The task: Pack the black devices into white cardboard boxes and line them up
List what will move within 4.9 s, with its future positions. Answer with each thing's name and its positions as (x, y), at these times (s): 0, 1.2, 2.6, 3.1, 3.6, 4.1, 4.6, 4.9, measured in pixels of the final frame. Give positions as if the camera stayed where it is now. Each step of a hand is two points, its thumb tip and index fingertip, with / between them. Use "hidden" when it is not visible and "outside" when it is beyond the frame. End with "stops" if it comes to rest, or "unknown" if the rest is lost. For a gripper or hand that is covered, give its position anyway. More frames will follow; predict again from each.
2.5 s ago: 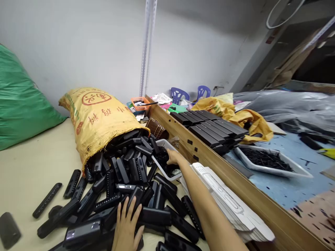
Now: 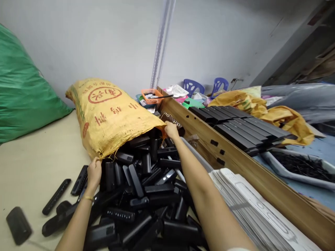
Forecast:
white plastic tray of black sticks: (189, 153) (189, 153) (192, 161) (195, 155) (178, 176) (150, 211) (142, 229) (144, 231)
yellow woven sack with red print: (110, 113) (105, 122) stops
small green utility knife: (248, 218) (248, 218) (248, 218) (248, 218) (248, 218) (248, 218) outside (172, 249)
heap of black plastic devices: (139, 195) (131, 218) (131, 212) stops
left hand: (97, 162)/(101, 162) (120, 237)/(105, 217) unknown
right hand: (164, 127)/(162, 127) outside (189, 168)/(187, 170) (199, 165)/(195, 168) unknown

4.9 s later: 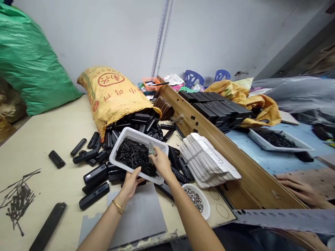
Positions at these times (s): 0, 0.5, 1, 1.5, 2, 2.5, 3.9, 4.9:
white plastic tray of black sticks: (139, 155) (129, 149) (136, 153) (132, 140) (124, 147) (82, 147) (159, 133) (177, 126)
small green utility knife: (152, 150) (165, 203) (165, 208) stops
heap of black plastic devices: (106, 169) (106, 169) (106, 169) (106, 169) (106, 169) (140, 161) (142, 167) (142, 167)
left hand: (141, 166)/(139, 162) (132, 160)/(130, 159) (135, 160)/(136, 159) (129, 145)/(131, 146) (121, 151)/(122, 153) (84, 156)/(85, 156) (149, 132)/(151, 133) (164, 145)/(160, 142)
right hand: (152, 155)/(153, 149) (168, 202)/(168, 200) (131, 155)/(132, 145) (127, 142)/(129, 133) (127, 130)/(128, 123) (134, 156)/(132, 148) (174, 149)/(176, 146) (176, 140)/(176, 138)

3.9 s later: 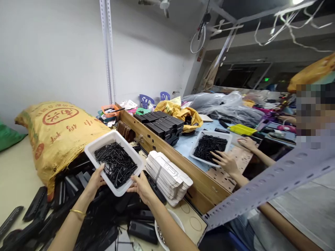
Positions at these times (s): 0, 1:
white plastic tray of black sticks: (114, 162) (132, 148)
left hand: (103, 164)/(108, 164) (121, 173)/(119, 169)
right hand: (131, 175)/(133, 169) (134, 162)/(135, 160)

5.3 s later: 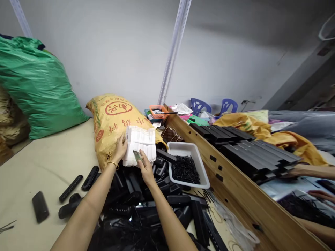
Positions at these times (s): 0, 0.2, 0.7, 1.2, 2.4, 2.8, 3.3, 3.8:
small green utility knife: (138, 156) (143, 158) (158, 167) (160, 170) (165, 159) (166, 160) (149, 161) (144, 161)
large bundle of flat white boxes: (140, 145) (140, 148) (139, 153) (140, 157) (141, 162) stops
left hand: (130, 139)/(126, 132) (137, 149)/(126, 137) (134, 154)/(139, 148) (138, 153)/(137, 151) (137, 153)/(137, 155) (140, 158)/(139, 158) stops
right hand: (139, 159)/(139, 160) (144, 161)/(143, 164) (157, 170)/(158, 170) (159, 174)/(158, 175) (165, 158)/(166, 158) (162, 157)/(169, 156) (148, 166)/(148, 158) (145, 168)/(144, 158)

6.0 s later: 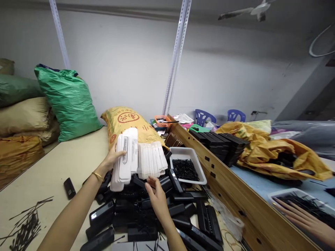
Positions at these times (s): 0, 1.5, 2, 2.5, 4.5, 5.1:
small stack of flat white boxes: hidden outside outside outside (146, 234) (146, 234)
short black plastic device: (69, 188) (69, 188) (69, 188) (69, 188) (69, 188) (77, 180)
right hand: (149, 182)/(148, 177) outside outside outside (117, 223)/(121, 213) (151, 183)/(157, 179)

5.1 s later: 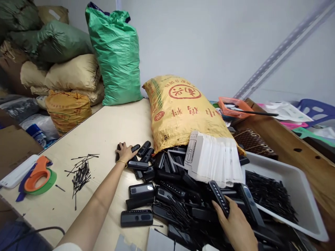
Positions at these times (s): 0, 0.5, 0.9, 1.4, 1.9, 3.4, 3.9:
short black plastic device: (119, 152) (170, 160) hidden hidden hidden hidden hidden
loose bunch of thin black sticks: (81, 176) (81, 176) (81, 176) (81, 176) (81, 174) (130, 240) (140, 240)
black device with a row of holes: (219, 198) (219, 207) hidden hidden hidden hidden hidden
black plastic device: hidden hidden hidden hidden hidden (178, 199) (192, 206)
left hand: (137, 151)/(133, 148) (171, 165)/(170, 155) (224, 207)/(233, 197) (160, 189)/(156, 167) (96, 176)/(98, 165) (130, 246)/(135, 231) (138, 220)/(140, 199)
right hand: (215, 201)/(223, 196) (222, 212)/(221, 205) (252, 217)/(249, 209) (246, 217)/(244, 211) (229, 212)/(229, 205) (176, 206)/(177, 195) (191, 214)/(192, 202)

